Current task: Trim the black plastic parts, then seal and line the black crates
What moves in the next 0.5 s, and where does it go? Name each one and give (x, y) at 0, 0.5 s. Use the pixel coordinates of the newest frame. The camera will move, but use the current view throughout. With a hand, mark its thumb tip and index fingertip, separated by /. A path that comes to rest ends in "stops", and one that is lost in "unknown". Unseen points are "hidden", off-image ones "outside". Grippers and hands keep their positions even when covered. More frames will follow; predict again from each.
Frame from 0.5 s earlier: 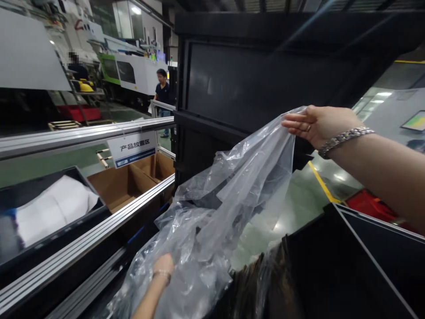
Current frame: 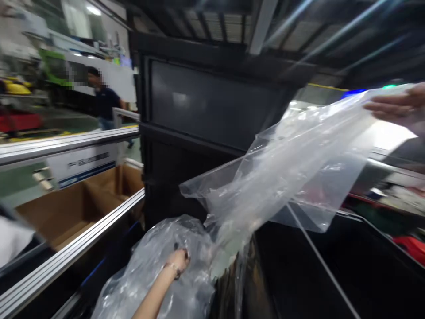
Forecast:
clear plastic liner bag: (279, 190) (416, 190)

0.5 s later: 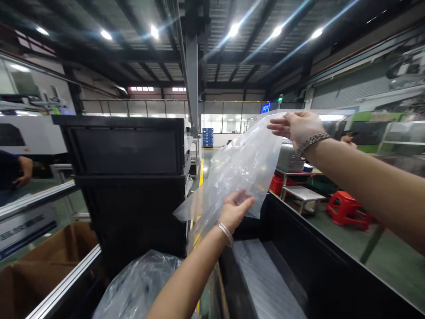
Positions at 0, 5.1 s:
clear plastic liner bag: (236, 173) (316, 242)
left hand: (255, 201)/(248, 195) (222, 204)/(221, 204)

